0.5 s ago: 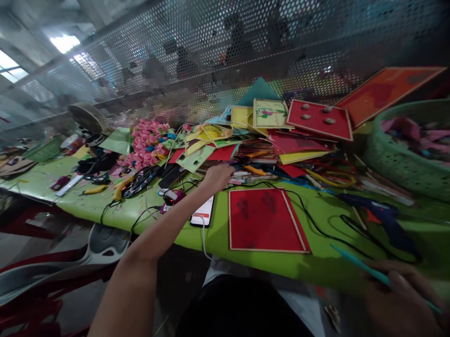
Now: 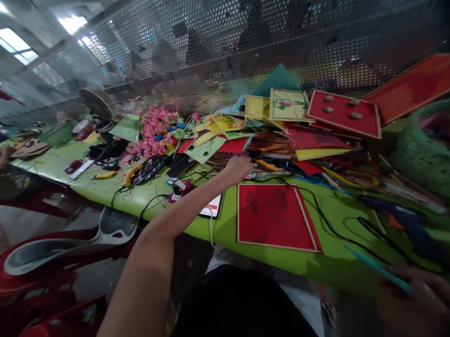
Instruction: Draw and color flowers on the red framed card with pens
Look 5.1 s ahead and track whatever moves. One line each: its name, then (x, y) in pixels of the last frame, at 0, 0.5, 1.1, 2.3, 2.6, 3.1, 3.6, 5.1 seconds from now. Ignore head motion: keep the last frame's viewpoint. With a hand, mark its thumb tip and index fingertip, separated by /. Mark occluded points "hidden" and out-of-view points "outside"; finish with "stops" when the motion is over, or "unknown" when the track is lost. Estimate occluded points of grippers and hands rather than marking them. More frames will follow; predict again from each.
teal pen: hidden (395, 281) (394, 280) (359, 240) (341, 232) (321, 230) (315, 237) (300, 186)
small clear pen cap: hidden hidden hidden (284, 204) (284, 209) (283, 214) (282, 224) hidden
left hand: (249, 178)/(249, 168) (254, 181)/(255, 171) (250, 178)/(249, 168) (288, 204)/(282, 204) (283, 210)/(281, 206) (288, 215)/(283, 212) (286, 224)/(280, 224) (294, 280)/(301, 286)

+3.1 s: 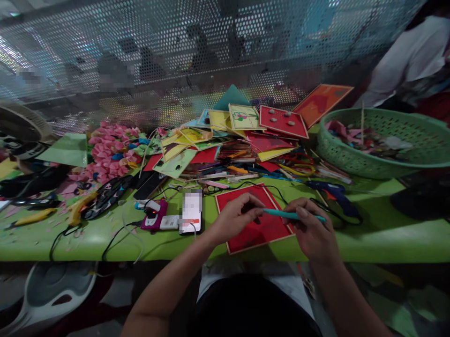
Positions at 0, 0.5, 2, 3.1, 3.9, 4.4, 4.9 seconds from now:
teal pen: (292, 216) (290, 224) (273, 185) stops
pink pen: (214, 183) (214, 183) (210, 185) (262, 186) (220, 177) (220, 183) (220, 183)
small clear pen cap: (262, 211) (263, 221) hidden hidden hidden hidden hidden
left hand: (266, 211)/(261, 209) (266, 219)/(261, 221) (283, 270)/(289, 273) (256, 199)/(249, 199) (262, 218)/(275, 206) (263, 221)/(275, 215) (241, 191)/(251, 172)
right hand: (297, 208)/(289, 212) (294, 210)/(291, 223) (224, 186)/(226, 187) (268, 184)/(270, 188) (225, 172)/(228, 173) (217, 167)/(217, 166) (251, 179)/(255, 180)

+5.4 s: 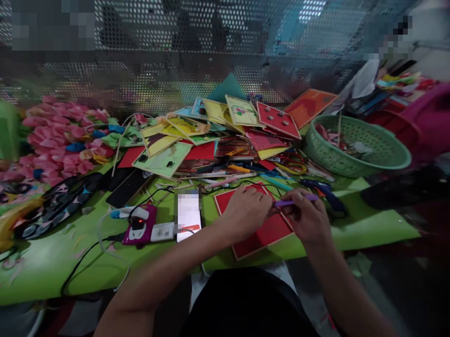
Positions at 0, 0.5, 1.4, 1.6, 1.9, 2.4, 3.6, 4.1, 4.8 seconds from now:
purple pen: (295, 200) (337, 186) (262, 204) (258, 206) stops
left hand: (274, 209)/(261, 206) (267, 206)/(255, 207) (292, 278)/(291, 269) (288, 274)/(293, 264) (287, 276)/(293, 270) (284, 274)/(292, 271) (285, 272)/(294, 267) (285, 273)/(294, 267) (285, 274)/(290, 269)
right hand: (291, 193)/(286, 199) (346, 172)/(339, 190) (259, 205)/(259, 201) (253, 207)/(253, 205) stops

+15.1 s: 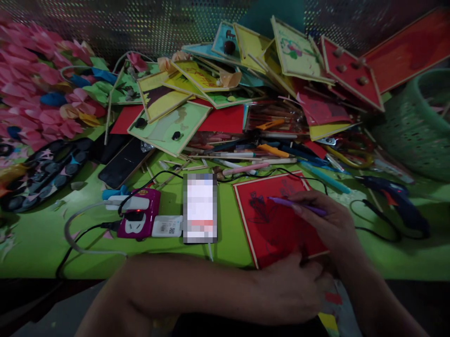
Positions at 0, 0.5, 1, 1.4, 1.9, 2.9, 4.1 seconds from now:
purple pen: (298, 206) (298, 186) (287, 195) (284, 197) stops
right hand: (293, 205)/(291, 202) (294, 185)/(291, 182) (280, 192)/(283, 197) (277, 194)/(280, 198) stops

